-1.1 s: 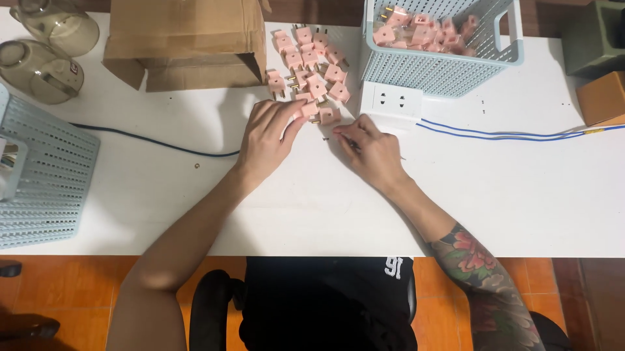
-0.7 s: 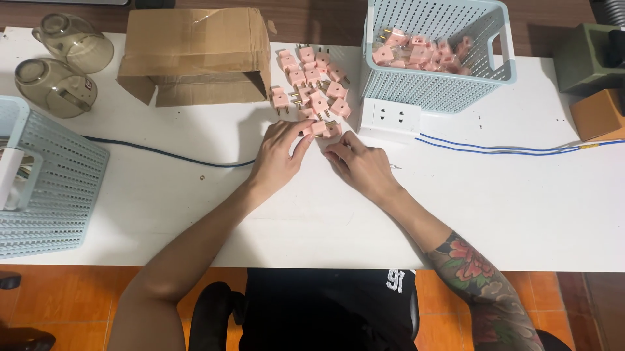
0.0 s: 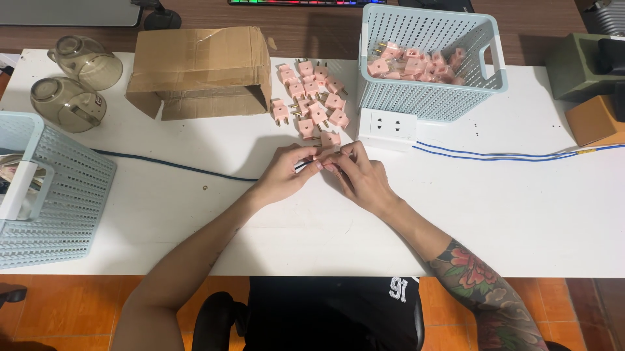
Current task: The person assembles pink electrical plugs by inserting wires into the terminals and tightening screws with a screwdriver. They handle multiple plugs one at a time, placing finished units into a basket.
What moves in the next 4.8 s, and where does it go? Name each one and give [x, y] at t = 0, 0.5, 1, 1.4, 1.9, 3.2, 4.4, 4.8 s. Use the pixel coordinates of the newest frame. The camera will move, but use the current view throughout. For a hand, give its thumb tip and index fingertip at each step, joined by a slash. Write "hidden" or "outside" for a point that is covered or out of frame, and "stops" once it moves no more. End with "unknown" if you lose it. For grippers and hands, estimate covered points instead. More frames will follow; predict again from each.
pink plug with dark cord: [321, 155] [322, 155] [323, 156] [324, 154] [324, 154] [327, 154] [308, 131] [307, 128]
clear-handled screwdriver: [393, 174] [393, 174] [393, 174] [393, 174] [393, 174] hidden [345, 154] [342, 152]
left hand: [326, 163]/[330, 158] [327, 161]/[330, 156] [325, 163]/[326, 155] [324, 164]/[325, 154] [324, 161]/[325, 153] [323, 163]/[321, 150] [305, 139]/[302, 131] [300, 139]/[299, 129]
right hand: [329, 167]/[329, 163] [332, 165]/[331, 162] [334, 165]/[334, 162] [336, 164]/[337, 160] [334, 162]/[336, 158] [343, 154]/[351, 136] [348, 160]/[350, 152] [345, 160]/[348, 152]

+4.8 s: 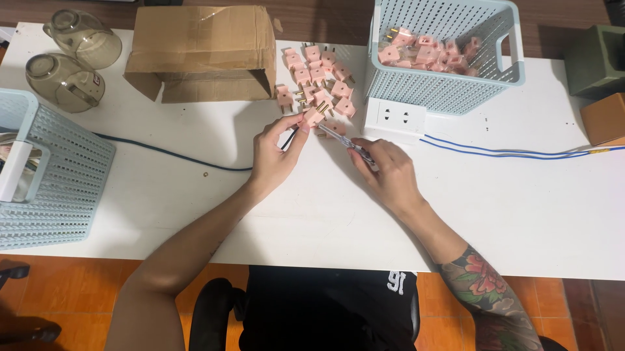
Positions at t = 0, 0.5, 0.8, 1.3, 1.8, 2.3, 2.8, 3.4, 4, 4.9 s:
pink plug with dark cord: [312, 117] [313, 120] [317, 125] [322, 129] [322, 130] [323, 130] [323, 130] [322, 128] [321, 127] [313, 120]
left hand: [306, 128]/[304, 118] [308, 131]/[305, 121] [311, 134]/[308, 124] [315, 140]/[314, 133] [315, 142]/[314, 135] [315, 141]/[315, 135] [315, 142]/[316, 136] [315, 142]/[316, 135] [312, 138]/[313, 133] [301, 123]/[307, 117]

